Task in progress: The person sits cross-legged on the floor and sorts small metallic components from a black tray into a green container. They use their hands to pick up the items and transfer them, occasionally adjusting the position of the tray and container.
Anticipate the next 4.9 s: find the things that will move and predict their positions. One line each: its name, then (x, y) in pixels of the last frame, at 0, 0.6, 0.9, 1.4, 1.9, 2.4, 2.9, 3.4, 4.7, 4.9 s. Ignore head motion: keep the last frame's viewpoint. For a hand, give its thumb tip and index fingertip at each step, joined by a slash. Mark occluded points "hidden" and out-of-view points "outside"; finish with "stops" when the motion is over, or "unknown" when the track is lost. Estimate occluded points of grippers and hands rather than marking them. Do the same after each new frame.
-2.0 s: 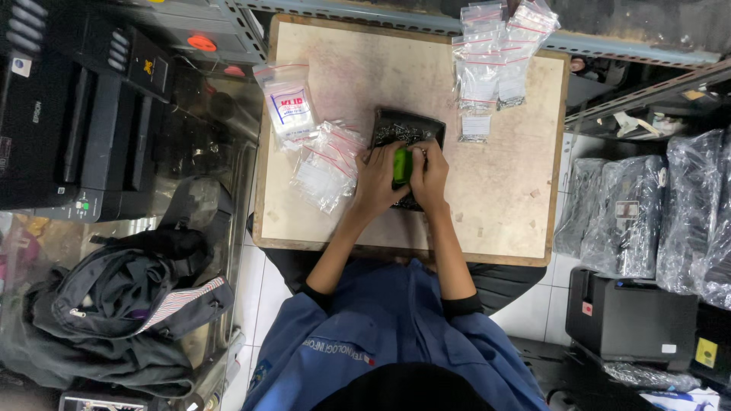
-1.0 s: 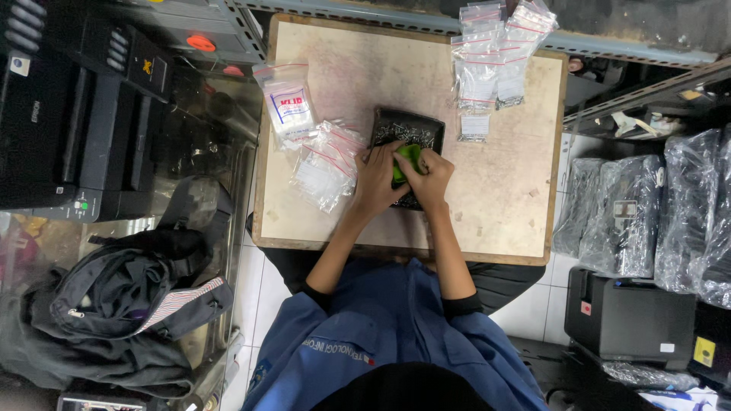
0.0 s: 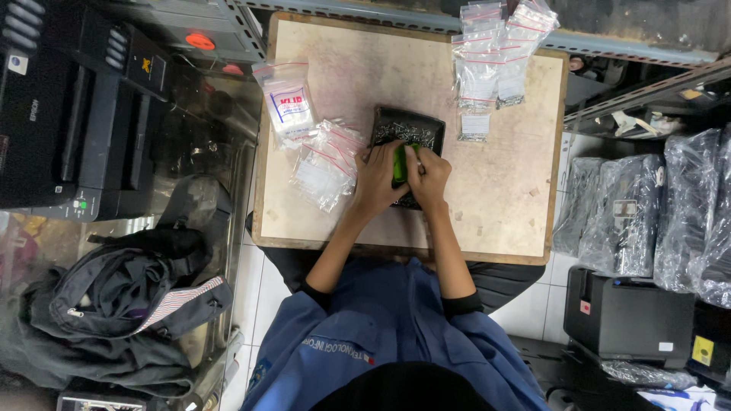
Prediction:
right hand: (406, 148)/(414, 171) (430, 153)/(417, 168) (417, 149)/(419, 169) (416, 152)/(416, 165) (400, 151)/(416, 167) (421, 149)/(415, 162) (416, 146)/(413, 164) (415, 146)/(413, 163) (424, 152)/(418, 145) (425, 150)/(421, 148)

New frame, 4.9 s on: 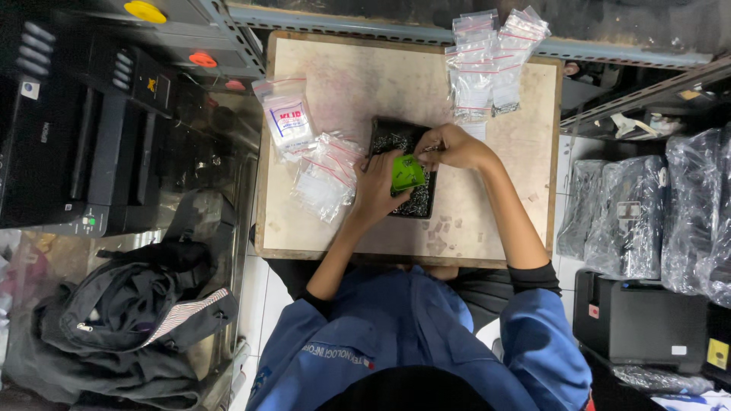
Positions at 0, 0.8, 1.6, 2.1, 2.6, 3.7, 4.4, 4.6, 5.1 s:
right hand: (421, 160)/(417, 157) (418, 152)/(412, 150) (409, 158)/(414, 174) (409, 158)/(415, 179) (407, 159)/(414, 178) (416, 162)/(413, 173) (407, 162)/(414, 164) (400, 167)/(412, 169) (415, 160)/(412, 167)

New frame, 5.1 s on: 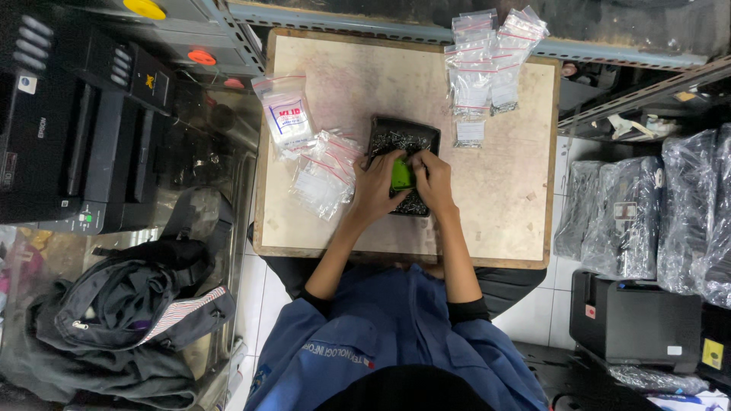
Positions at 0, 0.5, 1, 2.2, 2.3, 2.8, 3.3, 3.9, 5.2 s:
right hand: (414, 158)/(411, 165) (414, 162)/(404, 161) (409, 168)/(406, 161) (400, 164)/(409, 166) (402, 162)/(407, 166) (414, 156)/(409, 158) (407, 160)/(411, 157) (414, 155)/(409, 161) (427, 164)/(410, 152)

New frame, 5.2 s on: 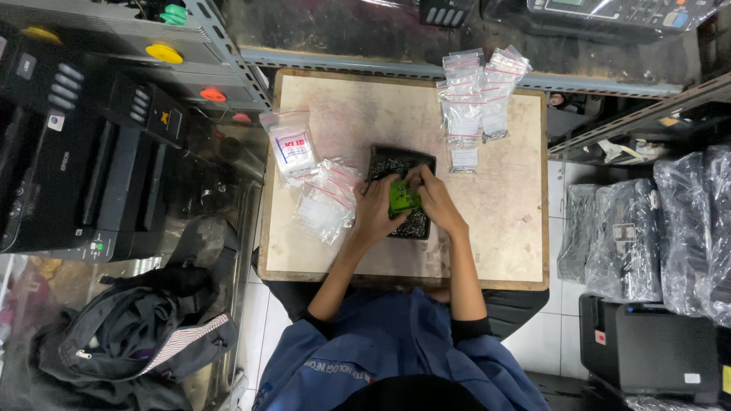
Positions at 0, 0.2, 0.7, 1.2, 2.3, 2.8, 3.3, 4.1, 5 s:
right hand: (423, 189)/(407, 178) (413, 177)/(407, 175) (400, 187)/(405, 196) (397, 187)/(405, 199) (401, 188)/(403, 192) (402, 188)/(398, 188) (399, 186)/(397, 187) (415, 187)/(403, 184) (401, 192)/(402, 188)

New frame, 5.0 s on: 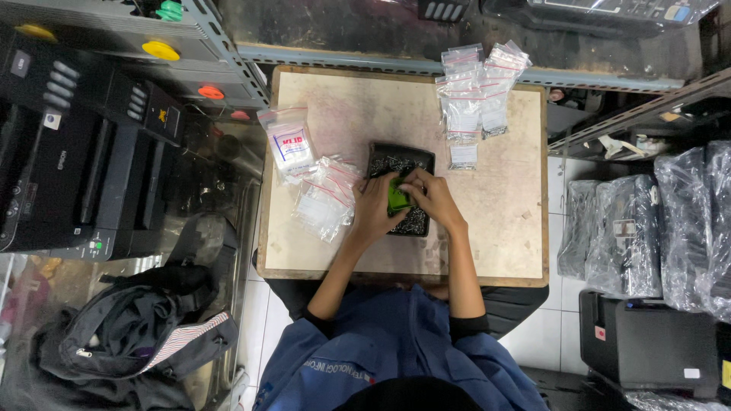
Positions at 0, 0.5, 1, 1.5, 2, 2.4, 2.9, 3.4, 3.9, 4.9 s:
right hand: (400, 189)/(401, 185) (400, 190)/(402, 184) (399, 192)/(404, 186) (414, 183)/(406, 175) (414, 187)/(403, 175) (412, 180)/(407, 171) (410, 178)/(409, 168) (406, 185)/(408, 182) (402, 187)/(403, 184) (404, 184)/(407, 178)

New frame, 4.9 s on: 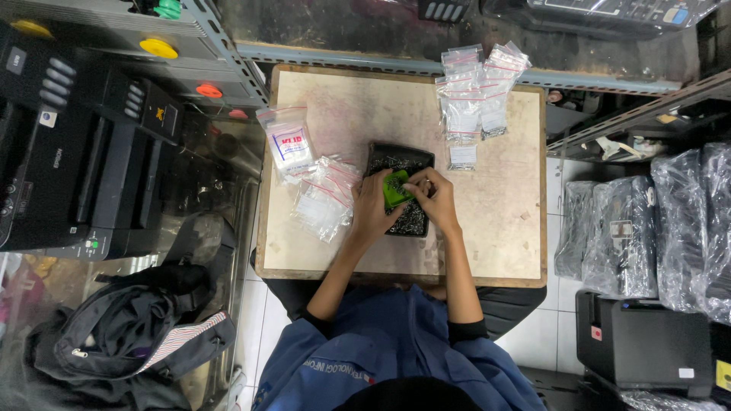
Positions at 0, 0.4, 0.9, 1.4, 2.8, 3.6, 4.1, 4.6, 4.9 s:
left hand: (404, 203)/(393, 171) (404, 204)/(393, 172) (404, 202)/(393, 172) (405, 203)/(392, 171) (397, 193)/(380, 166) (400, 195)/(384, 166) (400, 196)/(384, 166) (397, 201)/(377, 165) (387, 203)/(363, 180)
right hand: (403, 184)/(406, 179) (400, 190)/(406, 184) (419, 185)/(404, 179) (413, 192)/(400, 185) (413, 166)/(409, 164) (414, 188)/(406, 176) (419, 173)/(415, 166) (382, 206)/(401, 152) (389, 196)/(413, 151)

